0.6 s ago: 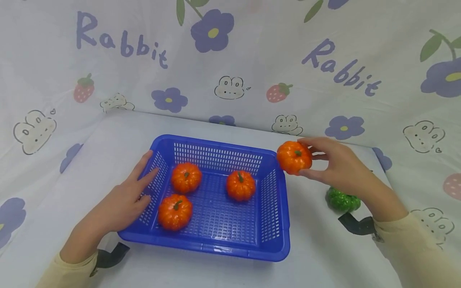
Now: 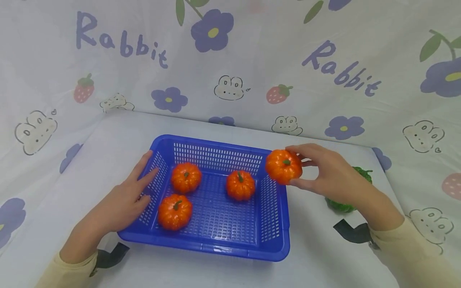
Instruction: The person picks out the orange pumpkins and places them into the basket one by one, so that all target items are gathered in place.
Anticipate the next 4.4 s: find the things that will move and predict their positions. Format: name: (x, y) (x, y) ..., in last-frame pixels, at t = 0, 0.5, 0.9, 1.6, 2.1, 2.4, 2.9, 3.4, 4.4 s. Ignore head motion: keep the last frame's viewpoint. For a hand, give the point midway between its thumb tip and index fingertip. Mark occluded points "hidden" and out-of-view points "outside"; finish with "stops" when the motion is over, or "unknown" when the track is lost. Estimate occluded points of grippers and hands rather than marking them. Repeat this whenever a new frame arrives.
orange pumpkin: (284, 166) (277, 173) (270, 181) (259, 192) (251, 201) (246, 205) (241, 212) (238, 218) (237, 222)
right hand: (286, 165) (281, 171) (273, 179) (262, 187) (255, 195) (251, 199) (246, 206) (243, 211) (242, 215)

